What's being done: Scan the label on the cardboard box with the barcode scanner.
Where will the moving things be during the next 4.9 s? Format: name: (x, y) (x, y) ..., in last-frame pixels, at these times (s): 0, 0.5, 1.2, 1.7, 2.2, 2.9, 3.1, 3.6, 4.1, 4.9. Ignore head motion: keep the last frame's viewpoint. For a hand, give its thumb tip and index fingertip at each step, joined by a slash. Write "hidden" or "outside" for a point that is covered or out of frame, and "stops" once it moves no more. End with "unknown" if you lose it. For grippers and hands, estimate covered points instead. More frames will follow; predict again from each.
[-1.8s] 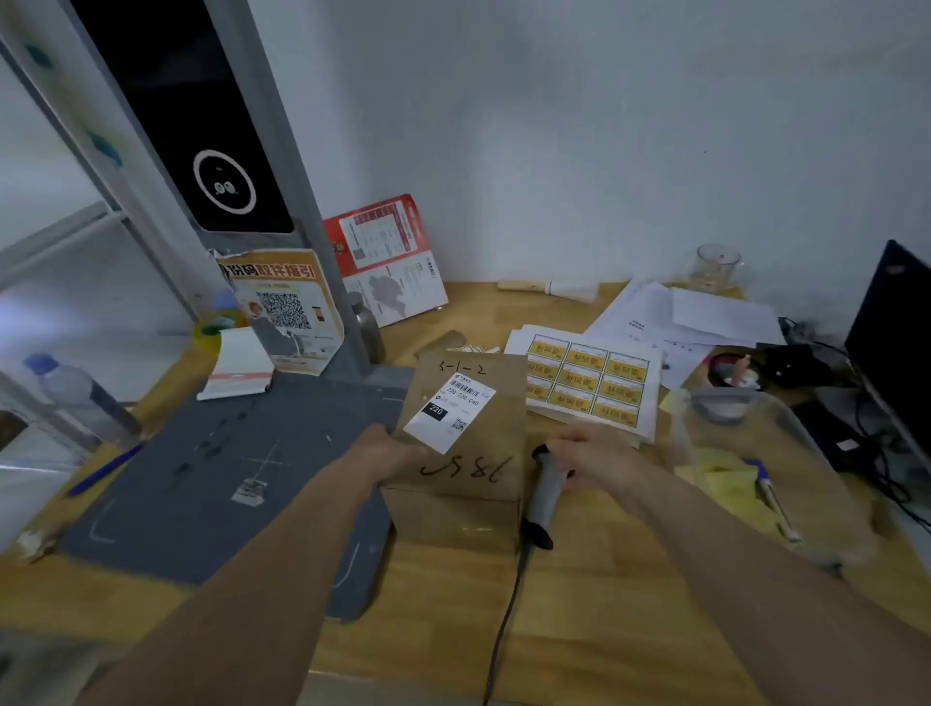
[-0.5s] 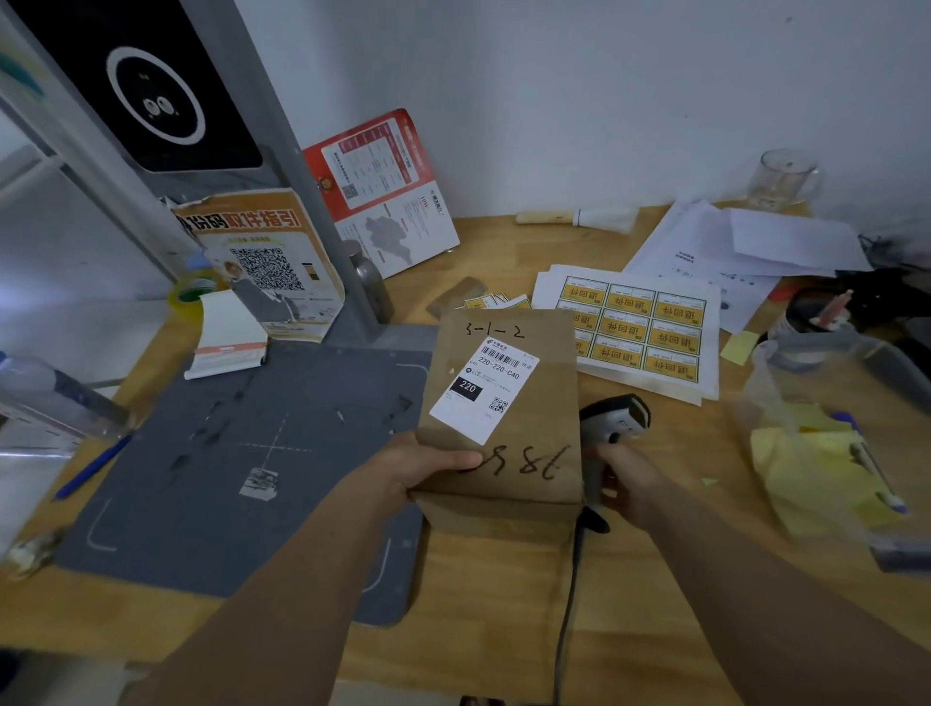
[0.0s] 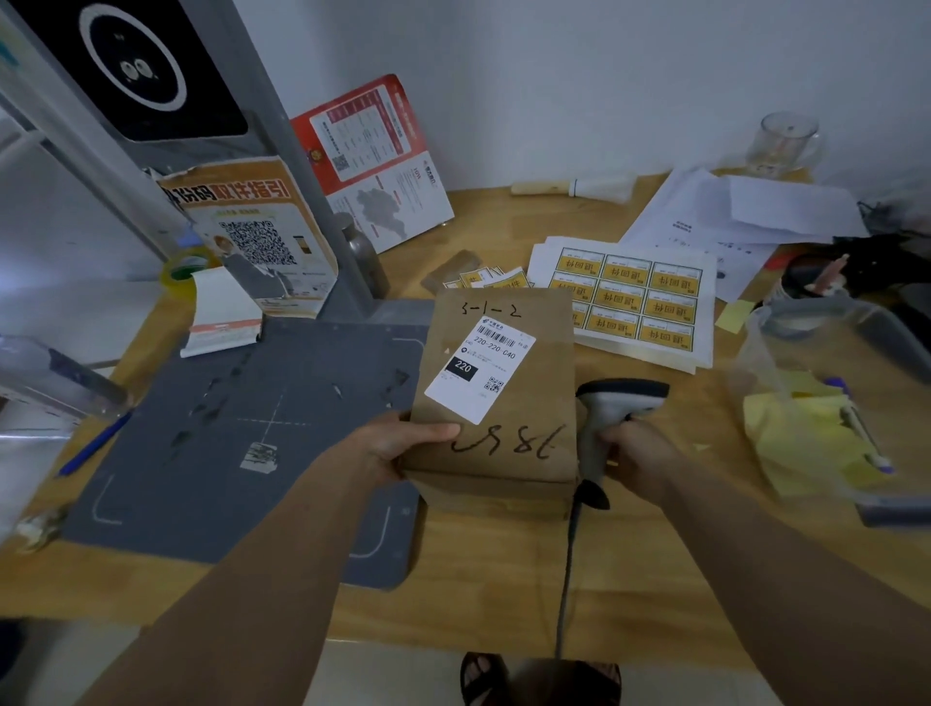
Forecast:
brown cardboard box: (498, 390) (517, 388) (501, 371) (496, 367) (494, 365) (503, 372) (508, 375) (528, 403) (538, 427) (568, 426)
gray barcode scanner: (599, 429) (605, 364) (611, 328) (623, 414) (625, 431) (647, 430) (669, 387) (682, 388) (711, 401) (664, 433)
left hand: (459, 439)/(453, 426) (488, 440)/(472, 410) (380, 260)/(421, 338) (396, 264)/(438, 317) (394, 256)/(427, 316) (402, 250)/(439, 302) (397, 245)/(441, 291) (470, 340)/(461, 375) (482, 417)/(465, 402) (460, 332)/(461, 333)
right hand: (600, 443)/(592, 425) (562, 355)/(577, 353) (573, 357)/(583, 337) (561, 394)/(575, 417) (559, 405)/(575, 432) (582, 403)/(597, 430) (612, 356)/(618, 371) (633, 356)/(638, 371) (682, 398)/(687, 398) (676, 344)/(686, 355)

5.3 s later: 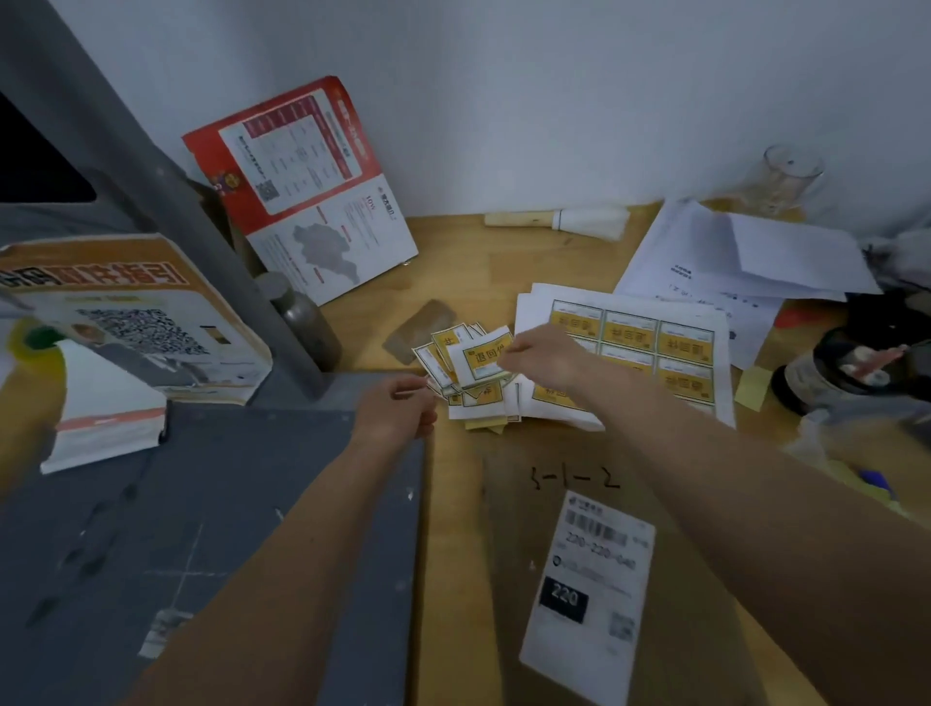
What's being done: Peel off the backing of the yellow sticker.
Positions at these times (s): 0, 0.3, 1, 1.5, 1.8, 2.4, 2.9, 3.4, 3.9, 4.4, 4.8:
yellow printed sticker with white border: (484, 357) (486, 358) (478, 347) (563, 392) (651, 444) (680, 459) (707, 486) (784, 497) (875, 463) (913, 435) (906, 431)
left hand: (430, 394)/(428, 387) (410, 409)/(410, 403) (446, 411)/(421, 405) (569, 450)/(561, 431) (630, 529)/(631, 497) (624, 599)/(599, 577) (887, 637)/(881, 496) outside outside outside outside
right hand: (502, 357)/(512, 364) (486, 362)/(509, 357) (515, 356)/(508, 341) (641, 466)/(644, 473) (771, 548)/(789, 561) (836, 638)/outside (911, 589)/outside outside outside outside outside

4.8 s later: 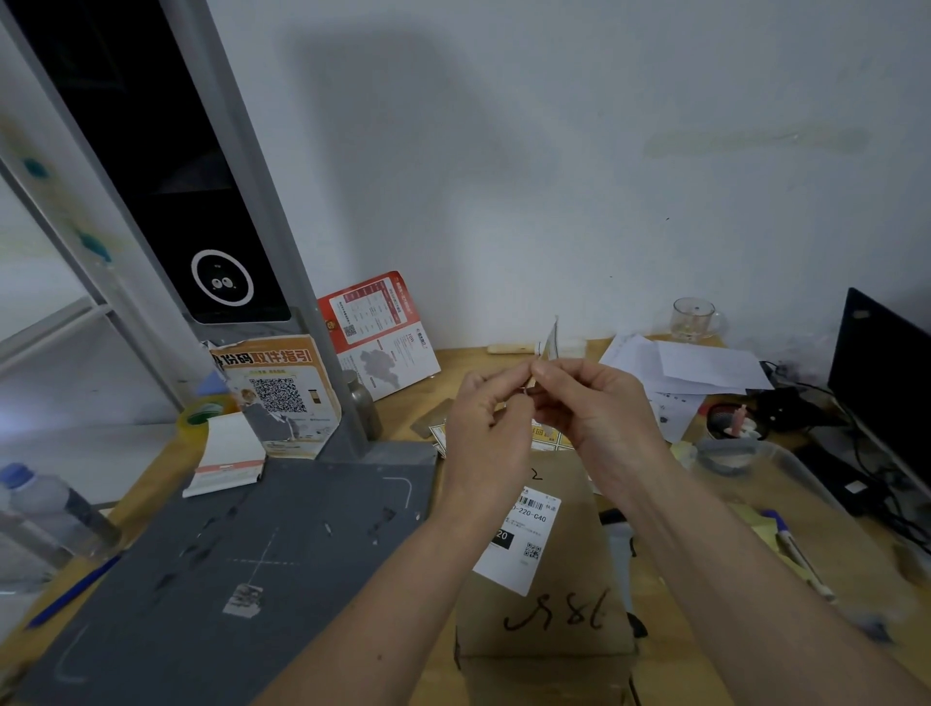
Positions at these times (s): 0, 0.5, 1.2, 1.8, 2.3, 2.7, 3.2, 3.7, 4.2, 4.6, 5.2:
yellow printed sticker with white border: (547, 357) (546, 361) (545, 366) (548, 369) (548, 371) (550, 376) (530, 398) (530, 400) (535, 390) (527, 390) (523, 401)
left hand: (522, 386)/(549, 353) (525, 389)/(541, 361) (531, 393)/(544, 367) (533, 394)/(540, 370) (531, 394)/(538, 375) (528, 389)/(539, 384) (505, 396)/(526, 399) (522, 398)/(535, 412) (527, 404)/(531, 417) (519, 406)/(520, 414) (509, 397)/(517, 407)
right hand: (530, 369)/(524, 374) (538, 374)/(532, 379) (536, 386)/(526, 385) (530, 399)/(526, 389) (529, 393)/(525, 397) (534, 395)/(528, 403) (535, 397)/(525, 403) (533, 401)/(530, 406) (531, 407)/(531, 412) (521, 400)/(519, 401) (522, 393)/(510, 406)

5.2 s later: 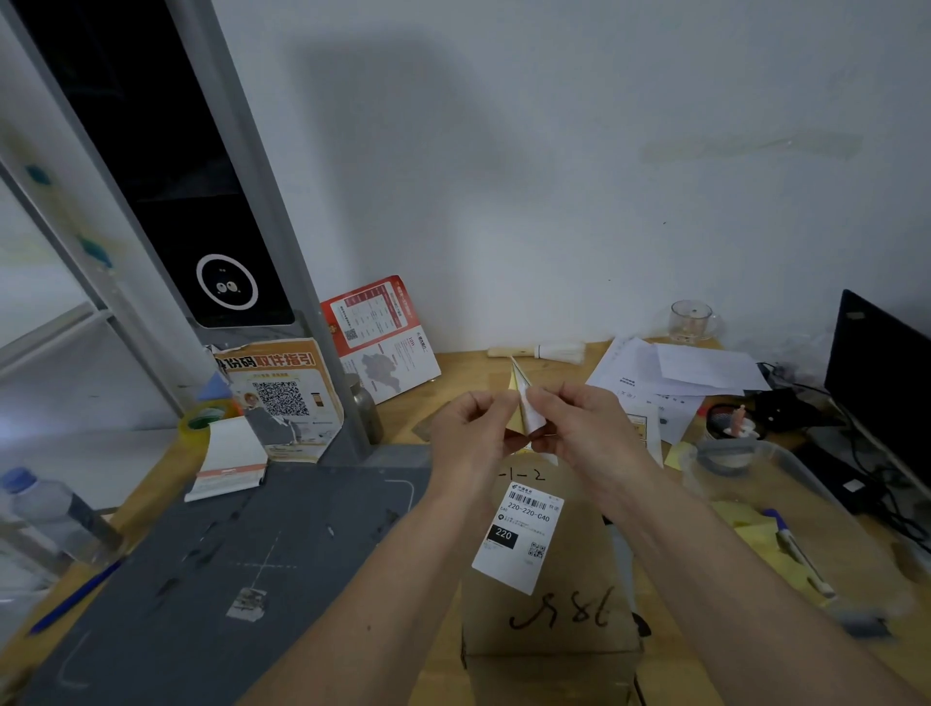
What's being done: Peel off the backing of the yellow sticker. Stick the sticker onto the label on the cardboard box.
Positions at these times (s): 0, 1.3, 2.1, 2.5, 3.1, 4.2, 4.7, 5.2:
yellow printed sticker with white border: (528, 400) (520, 415) (500, 451) (527, 447) (721, 422) (804, 430) (817, 431) (577, 451)
pale yellow sticker backing paper: (515, 403) (494, 414) (464, 445) (486, 445) (660, 431) (749, 470) (789, 513) hidden
left hand: (515, 396)/(522, 407) (497, 402)/(500, 411) (476, 440)/(478, 444) (501, 443)/(504, 438) (668, 439)/(650, 430) (746, 497)/(693, 462) (763, 483)/(719, 473) (550, 387)/(583, 428)
right hand: (527, 392)/(515, 405) (512, 407)/(516, 414) (506, 440)/(491, 440) (539, 438)/(527, 438) (732, 413)/(725, 413) (847, 420)/(813, 424) (844, 421)/(816, 435) (623, 454)/(637, 458)

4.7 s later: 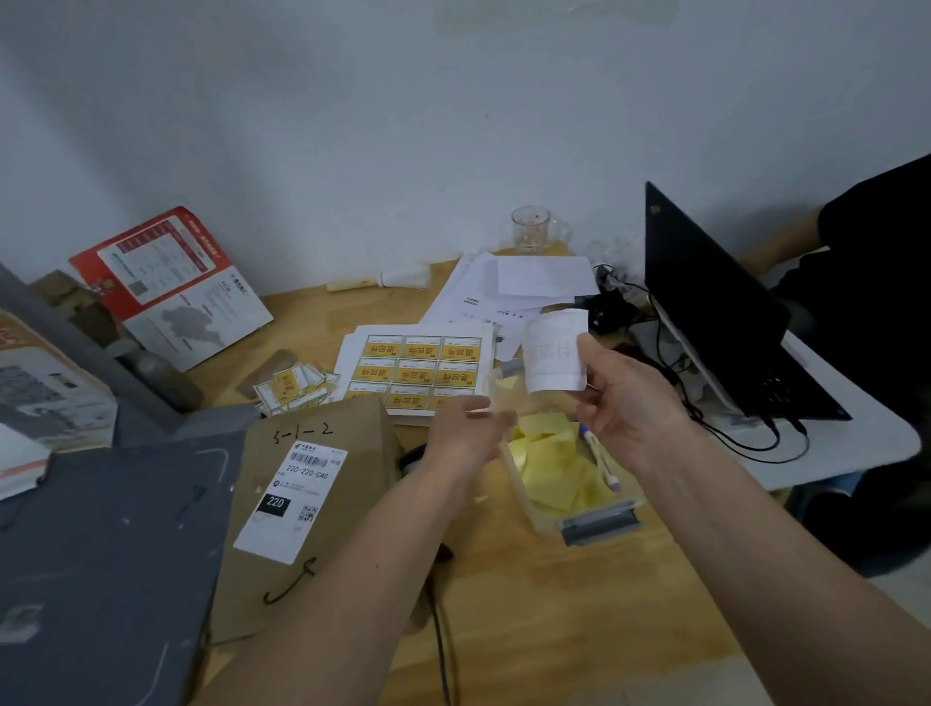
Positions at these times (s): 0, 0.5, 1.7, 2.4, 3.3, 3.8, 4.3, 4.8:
yellow printed sticker with white border: (556, 351) (264, 423) (318, 438) (336, 427) (345, 430) (325, 428) (314, 426) (326, 415)
left hand: (513, 410)/(489, 401) (215, 351)/(291, 390) (280, 439)/(287, 419) (306, 427)/(302, 406) (276, 433)/(265, 390) (327, 476)/(305, 415) (313, 471)/(289, 411) (335, 451)/(319, 386)
right hand: (573, 338)/(561, 353) (305, 421)/(339, 418) (341, 425)/(342, 440) (357, 406)/(372, 422) (388, 418)/(395, 400) (275, 480)/(332, 441) (277, 455)/(332, 451) (287, 424)/(346, 385)

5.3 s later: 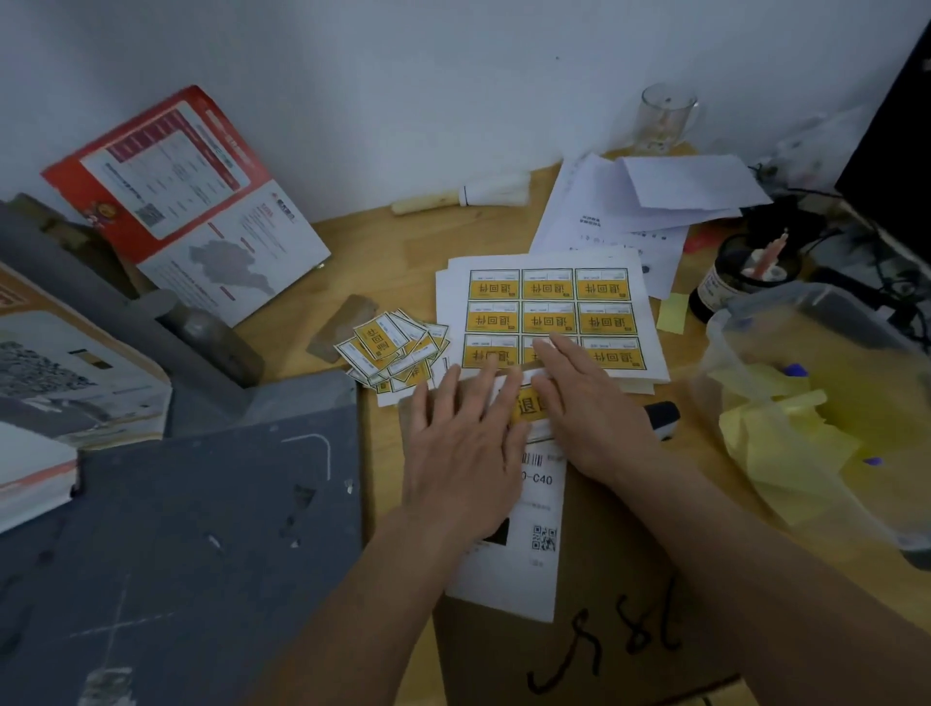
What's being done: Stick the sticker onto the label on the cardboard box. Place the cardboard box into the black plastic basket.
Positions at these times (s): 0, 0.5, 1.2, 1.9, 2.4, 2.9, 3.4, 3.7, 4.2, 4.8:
brown cardboard box: (553, 539) (553, 539) (541, 574) outside hidden hidden hidden hidden hidden hidden
yellow printed sticker with white border: (529, 403) (549, 413) (557, 447) outside hidden hidden hidden hidden hidden hidden
left hand: (526, 417)/(517, 353) (536, 455)/(519, 387) (463, 594)/(444, 555) unknown
right hand: (536, 372)/(534, 332) (586, 435)/(573, 368) (661, 561)/(634, 525) outside unknown

